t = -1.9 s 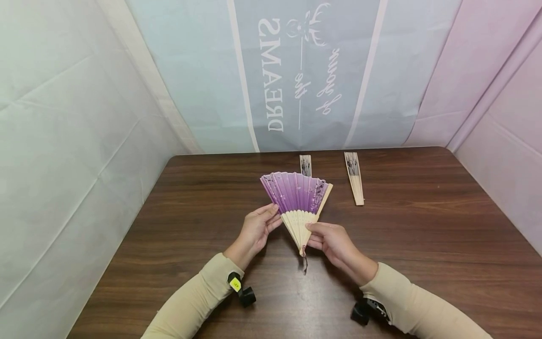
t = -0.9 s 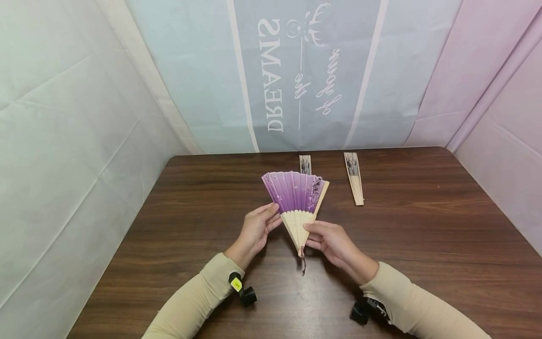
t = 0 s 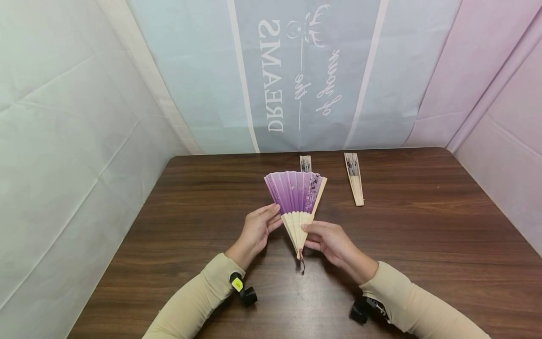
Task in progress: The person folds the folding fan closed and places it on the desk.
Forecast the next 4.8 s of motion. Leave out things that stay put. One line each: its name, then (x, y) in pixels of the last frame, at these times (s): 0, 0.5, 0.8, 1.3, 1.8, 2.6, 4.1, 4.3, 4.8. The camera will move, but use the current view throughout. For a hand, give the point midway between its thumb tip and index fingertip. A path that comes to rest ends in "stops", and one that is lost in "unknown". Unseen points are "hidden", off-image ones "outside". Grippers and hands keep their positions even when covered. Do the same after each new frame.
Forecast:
right hand: (306, 228) (306, 231) (305, 232) (304, 232) (304, 232) (304, 233) (300, 238) (299, 239) (301, 235)

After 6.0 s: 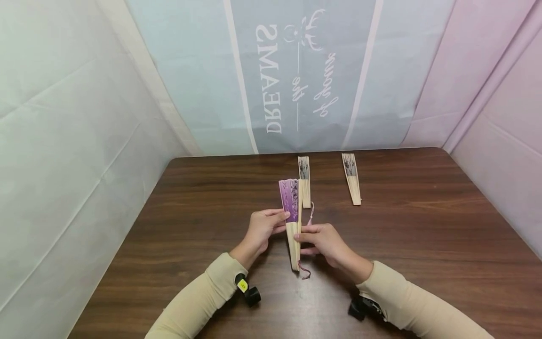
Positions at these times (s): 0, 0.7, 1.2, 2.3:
purple folding fan: (292, 221) (291, 223) (283, 210) (258, 178)
left hand: (293, 214) (293, 214) (284, 207) (259, 186)
right hand: (298, 235) (295, 236) (287, 221) (261, 185)

